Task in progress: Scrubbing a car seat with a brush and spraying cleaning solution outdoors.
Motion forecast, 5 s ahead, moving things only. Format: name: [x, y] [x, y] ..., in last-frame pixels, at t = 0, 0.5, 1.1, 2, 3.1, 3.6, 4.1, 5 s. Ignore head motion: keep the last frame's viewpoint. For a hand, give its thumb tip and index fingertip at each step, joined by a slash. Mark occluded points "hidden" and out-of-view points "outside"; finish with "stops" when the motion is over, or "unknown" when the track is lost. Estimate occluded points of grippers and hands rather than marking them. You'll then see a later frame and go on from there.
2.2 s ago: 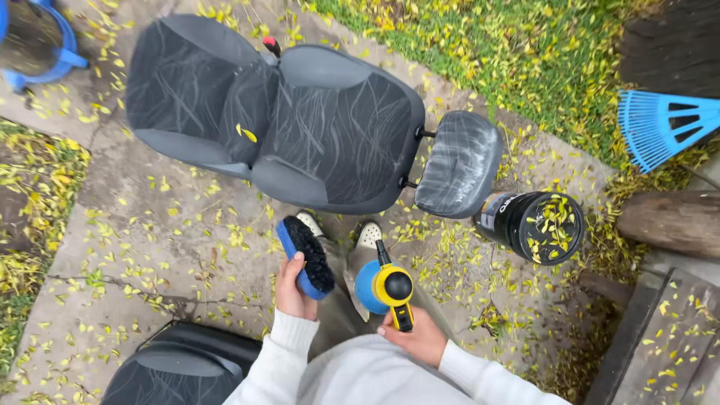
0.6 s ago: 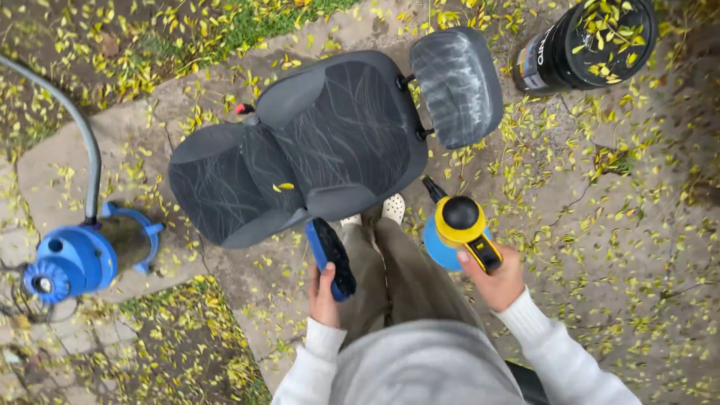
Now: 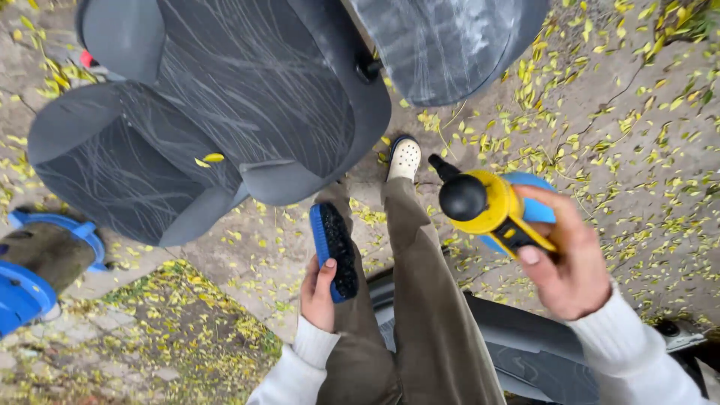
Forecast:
blue scrub brush with black bristles: [334, 252] [416, 272] [381, 269] [273, 254] [242, 240] [236, 233] [268, 226] [325, 89]
blue and yellow pump sprayer: [495, 208] [521, 169] [464, 185] [369, 113] [309, 63] [400, 208] [378, 161] [424, 147]
left hand: [328, 263]/[327, 249] [412, 283]/[410, 269] [377, 280]/[380, 268] [256, 264]/[263, 257] [221, 251]/[239, 244] [216, 243]/[227, 236] [259, 237]/[263, 218] [325, 110]/[326, 84]
right hand: [519, 241]/[526, 188] [591, 189]/[556, 141] [525, 201]/[500, 143] [398, 59]/[384, 6] outside [427, 183]/[429, 137] [425, 163]/[423, 105] [419, 159]/[440, 157]

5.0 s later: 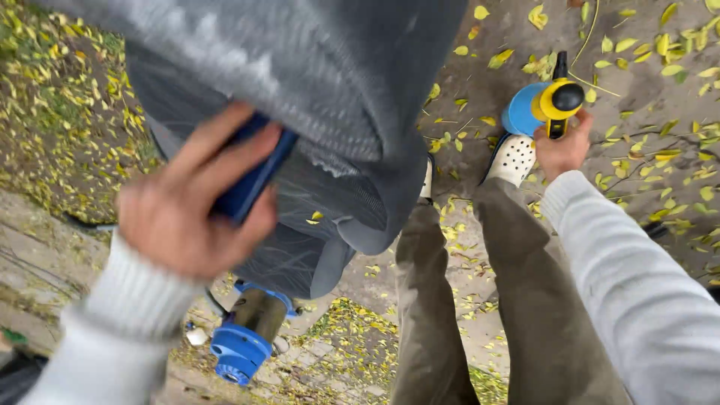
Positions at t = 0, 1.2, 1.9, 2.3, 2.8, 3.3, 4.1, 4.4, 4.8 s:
blue scrub brush with black bristles: [252, 166] [262, 106] [272, 100] [291, 76] [258, 77] [186, 96] [215, 73] [265, 84] [282, 89]
blue and yellow pump sprayer: [543, 106] [533, 93] stops
left hand: [265, 192]/[252, 157] [295, 148]/[279, 92] [296, 125]/[289, 76] [317, 92]/[297, 50] [270, 111]/[257, 68] [206, 151]/[200, 98] [227, 116]/[214, 61] [332, 154]/[283, 99] [381, 130]/[310, 102]
right hand: [538, 128]/[575, 109] [386, 91]/[385, 69] [402, 82]/[409, 55] [404, 98]/[403, 79] [404, 88]/[402, 77] [408, 91]/[414, 69] [425, 83]/[430, 63] [413, 44]/[416, 20] [466, 47]/[458, 28]

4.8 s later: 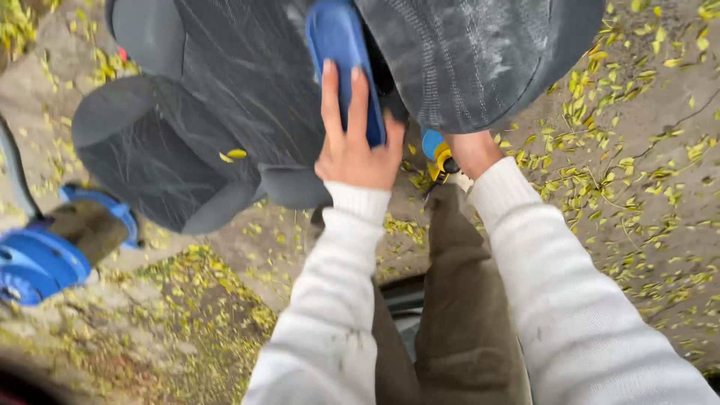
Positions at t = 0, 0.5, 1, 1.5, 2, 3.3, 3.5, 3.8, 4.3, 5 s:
blue scrub brush with black bristles: [344, 70] [383, 120] [352, 90] [370, 122] [349, 147] [432, 116] [378, 130] [357, 144] [419, 108] [415, 136]
left hand: [389, 134]/[361, 92] [424, 144]/[393, 120] [396, 108]/[357, 75] [404, 159]/[384, 129] [341, 190]/[362, 162] [401, 140]/[435, 117] [356, 165]/[385, 147] [344, 172]/[380, 156] [379, 144]/[422, 125] [397, 222]/[410, 193]
right hand: [439, 106]/[438, 89] [461, 62]/[437, 58] [464, 74]/[437, 72] [449, 59]/[422, 56] [472, 77]/[434, 70] [367, 179]/[419, 117] [361, 172]/[417, 119] [362, 170]/[410, 120] [368, 168]/[413, 115] [433, 121]/[434, 93]

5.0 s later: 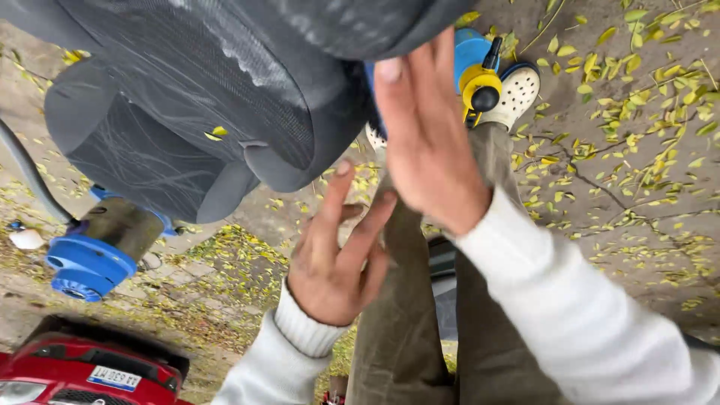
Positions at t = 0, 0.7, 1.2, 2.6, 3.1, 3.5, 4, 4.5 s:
blue scrub brush with black bristles: [372, 96] outside outside outside outside outside outside [246, 155]
left hand: [370, 238]/[380, 194] [271, 224]/[267, 186] [310, 114]/[242, 44] [272, 84]/[234, 25] [264, 76]/[223, 15] [281, 96]/[224, 23] [286, 80]/outside [239, 253]/[188, 179]
right hand: [395, 61]/[394, 2] [482, 10]/outside outside outside outside outside outside [314, 143]/[293, 107]

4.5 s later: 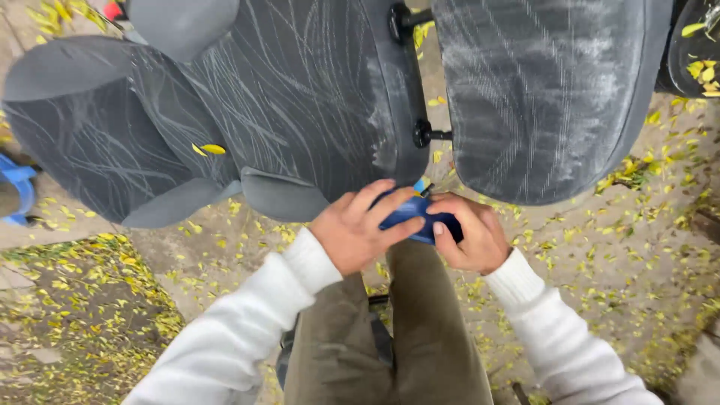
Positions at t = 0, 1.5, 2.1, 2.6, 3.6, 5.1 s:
blue scrub brush with black bristles: [416, 217] outside [389, 49] outside outside [502, 268]
left hand: [391, 255]/[418, 222] [383, 16]/outside [395, 109]/[394, 26] [381, 40]/outside [333, 24]/outside [432, 218]/[415, 207]
right hand: [438, 222]/[435, 206] [379, 142]/[424, 146] [386, 146]/[424, 155] [377, 133]/[434, 123] [385, 157]/[440, 121] [496, 272]/[494, 260]

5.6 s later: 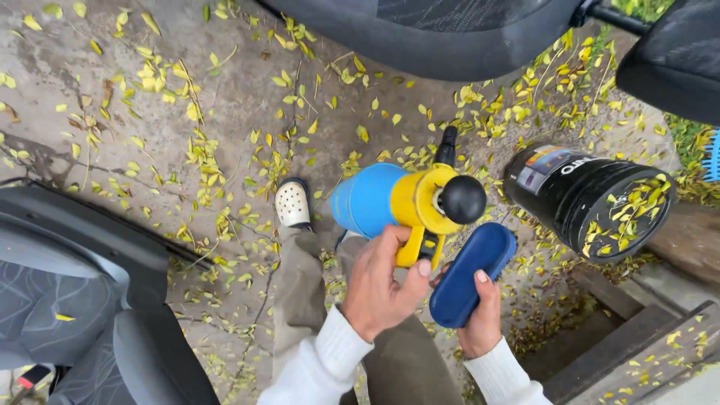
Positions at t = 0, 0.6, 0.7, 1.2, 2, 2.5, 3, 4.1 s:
blue scrub brush with black bristles: [474, 275] [476, 266] [464, 263] [388, 243] [303, 196] [297, 155] [334, 152] [333, 154]
blue and yellow pump sprayer: [399, 199] [402, 197] [381, 184] [239, 121] [196, 98] [168, 74] [166, 77] [241, 108]
left hand: [426, 261]/[412, 240] [418, 251]/[411, 235] [399, 235]/[392, 220] [254, 165]/[256, 150] [195, 138]/[197, 123] [121, 76]/[141, 74] [110, 63]/[127, 76] [221, 128]/[234, 123]
right hand: [481, 273]/[455, 262] [485, 262]/[459, 252] [473, 258]/[447, 251] [395, 236]/[375, 235] [304, 180]/[311, 165] [293, 156]/[292, 135] [333, 152]/[327, 139] [324, 157]/[330, 133]

